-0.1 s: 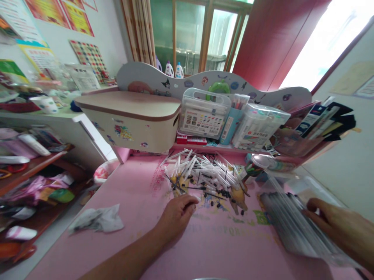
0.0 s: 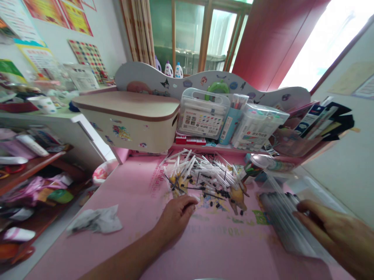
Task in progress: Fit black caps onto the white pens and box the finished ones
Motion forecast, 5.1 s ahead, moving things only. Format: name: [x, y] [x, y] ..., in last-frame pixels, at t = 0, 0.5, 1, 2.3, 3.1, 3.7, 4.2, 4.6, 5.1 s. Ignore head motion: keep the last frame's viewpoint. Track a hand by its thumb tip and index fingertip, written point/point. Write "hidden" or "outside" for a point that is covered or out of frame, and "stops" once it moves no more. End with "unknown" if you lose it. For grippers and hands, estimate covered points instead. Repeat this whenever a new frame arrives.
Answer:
white pen: hidden hidden [216, 184] [189, 205] [190, 197] [187, 193] stops
thin black pen refill: hidden hidden hidden hidden [216, 198] [207, 194] hidden hidden hidden
left hand: [194, 207]/[199, 207] [193, 210]/[200, 209] [194, 210]/[200, 211] [194, 198]/[193, 209] [189, 191]/[194, 196] [184, 189]/[190, 189] [181, 188]/[186, 189] stops
right hand: [281, 208]/[277, 210] [228, 185]/[227, 186] [222, 192]/[222, 194] [217, 202]/[216, 205] [213, 196]/[216, 195] [217, 195]/[216, 194] [213, 200]/[208, 194] [206, 203]/[203, 202] [200, 203]/[200, 207]

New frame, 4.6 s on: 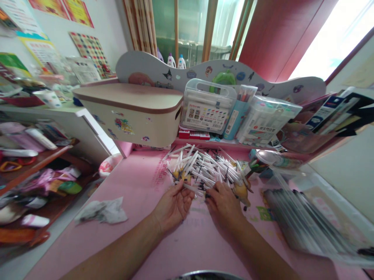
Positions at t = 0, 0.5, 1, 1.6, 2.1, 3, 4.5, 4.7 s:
left hand: [184, 182]/[189, 183] [184, 182]/[190, 183] [185, 182]/[191, 183] [187, 183]/[191, 184] [188, 184]/[193, 185] [190, 184]/[193, 185] stops
right hand: [209, 198]/[206, 197] [203, 198]/[204, 201] [204, 198]/[203, 202] [213, 194]/[210, 193] [213, 194]/[211, 194] [212, 195]/[211, 198] [213, 198]/[212, 198] [214, 197]/[213, 200]

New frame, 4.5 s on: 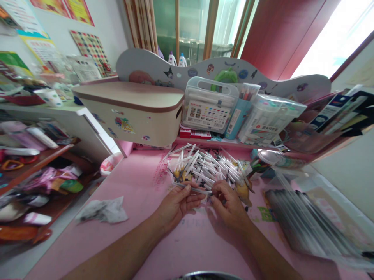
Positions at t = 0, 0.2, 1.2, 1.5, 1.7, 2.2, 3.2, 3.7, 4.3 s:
white pen: [192, 188] [192, 188] [186, 197] [187, 198] [187, 200] [188, 201] [205, 201] stops
left hand: [192, 186]/[195, 187] [193, 186]/[195, 187] [190, 184]/[192, 194] [190, 185]/[197, 193] [191, 187]/[198, 194] [193, 188]/[199, 196] [205, 204]/[211, 207] [205, 204]/[212, 208] [205, 204]/[207, 212]
right hand: [214, 198]/[214, 198] [215, 197]/[214, 201] [222, 188]/[220, 184] [232, 185]/[225, 182] [231, 185]/[226, 183] [217, 193]/[214, 194] [219, 189]/[215, 189] [220, 189]/[215, 190] [213, 193]/[210, 196]

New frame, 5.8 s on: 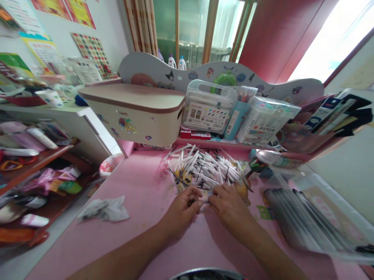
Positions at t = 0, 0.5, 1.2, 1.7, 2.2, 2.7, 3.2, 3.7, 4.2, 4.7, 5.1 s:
white pen: [205, 200] [317, 182] [301, 195] hidden hidden hidden hidden hidden hidden hidden hidden
white pen: hidden hidden hidden hidden hidden hidden [194, 196] [189, 192] [175, 181] [174, 180] [185, 184]
thin black pen refill: hidden hidden hidden hidden hidden hidden hidden hidden [226, 185] [225, 186] [215, 193]
left hand: [203, 202]/[201, 198] [201, 200]/[201, 195] [202, 201]/[202, 198] [202, 202]/[202, 200] [202, 201]/[202, 201] [202, 202]/[202, 202] [198, 192]/[195, 195] [194, 188]/[191, 192] [176, 175]/[178, 180] [174, 173]/[175, 179] [186, 179]/[187, 184]
right hand: [211, 201]/[211, 205] [311, 188]/[316, 156] [305, 200]/[288, 183] [308, 201]/[298, 194] [227, 192]/[230, 197] [227, 192]/[228, 197] [214, 196]/[213, 199] [218, 193]/[216, 195] [230, 194]/[228, 196] [230, 194]/[228, 198] [224, 198]/[222, 200]

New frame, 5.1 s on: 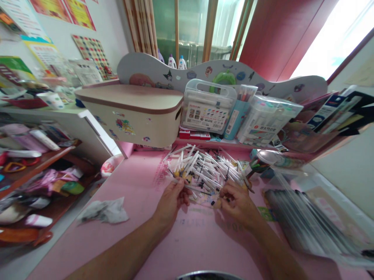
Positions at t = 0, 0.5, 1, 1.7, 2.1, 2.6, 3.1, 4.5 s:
white pen: [185, 185] [186, 188] [188, 186] [191, 188] [192, 189] [193, 192] stops
left hand: [185, 180]/[186, 185] [189, 183]/[192, 186] [190, 185]/[193, 187] [193, 186]/[195, 187] [194, 186]/[196, 188] [196, 188]/[197, 189] [196, 190]/[198, 190] [197, 192]/[198, 190]
right hand: [224, 200]/[222, 202] [217, 196]/[214, 199] [216, 202]/[211, 203] [216, 196]/[211, 193] [216, 197]/[213, 196] [214, 195]/[213, 201] [215, 195]/[216, 204] [216, 196]/[214, 200]

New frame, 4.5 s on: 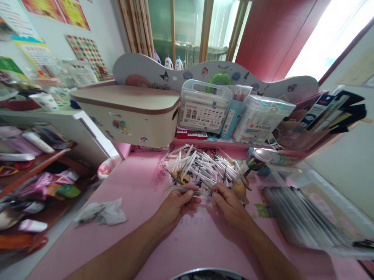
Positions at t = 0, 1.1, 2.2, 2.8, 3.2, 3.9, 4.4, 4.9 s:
white pen: [191, 193] [189, 193] [185, 195] [206, 193] [206, 199] [206, 199] [206, 199] [204, 197]
left hand: [195, 191]/[196, 189] [191, 186]/[193, 192] [187, 184]/[192, 191] [200, 198]/[205, 201] [202, 203]/[207, 205] [203, 203]/[211, 207] [204, 204]/[212, 210] [198, 197]/[197, 199]

